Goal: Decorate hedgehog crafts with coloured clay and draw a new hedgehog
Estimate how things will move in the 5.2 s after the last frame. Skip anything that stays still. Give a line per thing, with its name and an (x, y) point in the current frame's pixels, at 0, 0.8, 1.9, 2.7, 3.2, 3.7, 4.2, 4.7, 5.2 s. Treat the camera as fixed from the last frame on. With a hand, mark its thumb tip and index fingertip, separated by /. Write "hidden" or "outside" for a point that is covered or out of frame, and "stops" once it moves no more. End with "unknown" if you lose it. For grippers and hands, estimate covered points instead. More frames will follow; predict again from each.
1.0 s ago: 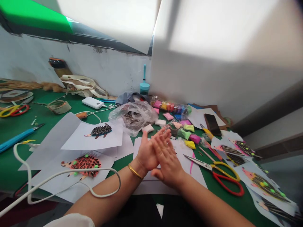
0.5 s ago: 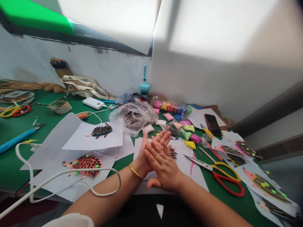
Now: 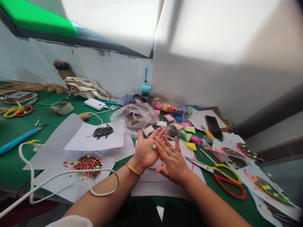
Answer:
small green clay lump: (154, 147) (157, 153) (170, 147) (166, 147) (168, 144) (167, 145) (165, 144) (159, 137) (158, 136)
left hand: (142, 130)/(161, 128) (148, 130)/(166, 132) (172, 145)/(170, 151) (171, 146)/(166, 151) (166, 141)/(167, 143) (167, 141)/(169, 151) (167, 142)/(167, 142) (148, 131)/(162, 134) (142, 131)/(160, 132)
right hand: (152, 176)/(152, 145) (161, 155)/(157, 151) (171, 149)/(168, 147) (171, 149)/(169, 149) (172, 148)/(169, 144) (169, 148)/(167, 145) (173, 146)/(172, 145) (154, 162)/(151, 154) (152, 176)/(149, 148)

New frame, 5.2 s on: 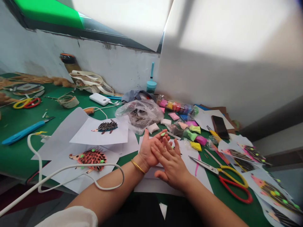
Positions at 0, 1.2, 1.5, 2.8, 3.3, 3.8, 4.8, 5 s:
small green clay lump: (163, 134) (162, 132) (162, 133) (156, 131) (156, 131) (156, 131) (156, 132) (158, 132)
tiny green clay ball: hidden (156, 150) (155, 150) (190, 145) (183, 153) stops
left hand: (146, 128)/(165, 130) (145, 127)/(164, 129) (146, 128)/(164, 129) (145, 126)/(158, 127) (146, 127)/(158, 127) (146, 127)/(158, 128) (150, 128)/(159, 128) (157, 131)/(159, 129)
right hand: (156, 174)/(154, 146) (158, 166)/(155, 148) (157, 166)/(154, 149) (189, 147)/(188, 144) (182, 154)/(182, 155) (181, 154)/(182, 155) (181, 153)/(181, 154) (183, 152)/(182, 152)

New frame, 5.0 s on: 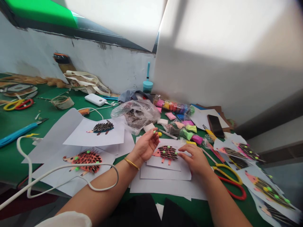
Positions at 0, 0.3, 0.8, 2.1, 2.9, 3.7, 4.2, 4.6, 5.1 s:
small green clay lump: (154, 132) (161, 137) hidden hidden hidden (170, 148) stops
left hand: (153, 131)/(156, 129) (161, 136)/(163, 137) (147, 128)/(164, 130) (148, 129)/(167, 132) (146, 129)/(166, 131) (168, 140)/(171, 144) (171, 144)/(171, 151) (172, 144)/(170, 151) (172, 146)/(169, 151)
right hand: (179, 151)/(179, 151) (177, 150)/(174, 141) (147, 184)/(148, 146) (149, 180)/(150, 146) (152, 173)/(152, 145) (170, 149)/(168, 145) (172, 148)/(170, 146) stops

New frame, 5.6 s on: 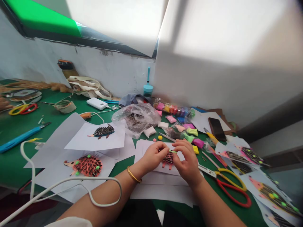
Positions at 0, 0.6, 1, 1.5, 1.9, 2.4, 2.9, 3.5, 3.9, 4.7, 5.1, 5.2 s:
small green clay lump: (172, 151) (169, 146) (169, 151) (164, 149) (162, 140) (159, 136) (161, 138) (161, 137) (164, 139) (166, 141) (158, 137) (158, 136)
tiny green clay ball: hidden hidden hidden (164, 155) (156, 155) (155, 151) (155, 151) (154, 152) hidden hidden (186, 143) (183, 144)
left hand: (171, 148)/(167, 153) (169, 145)/(171, 144) (171, 147)/(171, 152) (162, 139)/(165, 143) (148, 133)/(164, 137) (142, 131)/(161, 134) (143, 131)/(163, 134) (143, 131)/(164, 133) (144, 132)/(165, 134) (149, 132)/(169, 136) (156, 137)/(156, 133) (156, 137)/(156, 133)
right hand: (175, 153)/(173, 153) (176, 150)/(173, 144) (171, 152)/(168, 148) (167, 157)/(164, 153) (160, 158)/(155, 155) (154, 172)/(154, 149) (155, 173)/(154, 148) (155, 171)/(154, 150) (157, 168)/(155, 149) (164, 156)/(161, 154) (187, 144)/(188, 142) (185, 145)/(184, 143)

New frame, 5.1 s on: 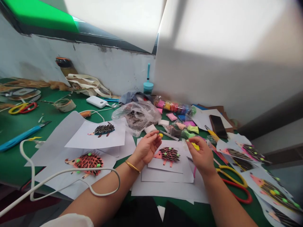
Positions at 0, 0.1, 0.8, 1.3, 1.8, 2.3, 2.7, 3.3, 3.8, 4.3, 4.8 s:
small green clay lump: (159, 135) (159, 134) (157, 134) (157, 134) (157, 135) (158, 135) (157, 135) (158, 134) (159, 134) (166, 142) (168, 143)
tiny green clay ball: (187, 141) (184, 142) (179, 152) (176, 161) (173, 156) stops
left hand: (157, 135)/(157, 131) (156, 135)/(157, 131) (156, 133)/(157, 132) (156, 133)/(156, 133) (156, 133)/(156, 133) (156, 133)/(156, 134) (156, 133)/(156, 134) (156, 133)/(156, 133) (158, 134)/(157, 132) (165, 139)/(166, 146) (169, 143)/(169, 147)
right hand: (188, 142)/(188, 140) (185, 143)/(185, 140) (180, 152)/(179, 152) (176, 161)/(177, 161) (175, 156)/(174, 156) (173, 156)/(173, 155) (175, 156)/(176, 156) (174, 155)/(173, 155) (178, 152)/(174, 151) (167, 145)/(164, 142) (171, 147)/(168, 142)

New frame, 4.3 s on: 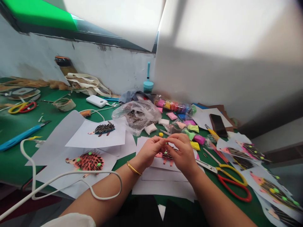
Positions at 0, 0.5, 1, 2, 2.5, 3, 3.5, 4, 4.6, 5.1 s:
light green clay packet: (189, 134) (189, 134) (189, 134) (187, 133) (178, 140) (173, 142) (174, 142) (173, 143) (171, 149) (172, 146)
small green clay lump: (166, 141) (168, 142) (171, 145) hidden hidden hidden hidden hidden hidden hidden
left hand: (165, 138)/(166, 145) (169, 142)/(169, 146) (173, 145)/(173, 151) (165, 137)/(166, 137) (167, 141)/(165, 132) (166, 140)/(166, 137) (169, 144)/(173, 141) (167, 143)/(168, 137) (168, 144)/(170, 146) (166, 141)/(169, 144)
right hand: (167, 144)/(165, 141) (172, 146)/(168, 141) (172, 148)/(169, 144) (189, 134)/(191, 130) (183, 143)/(181, 138) (179, 147)/(176, 141) (177, 147)/(175, 142) (174, 148)/(172, 138) (171, 153)/(169, 142) (172, 151)/(171, 143)

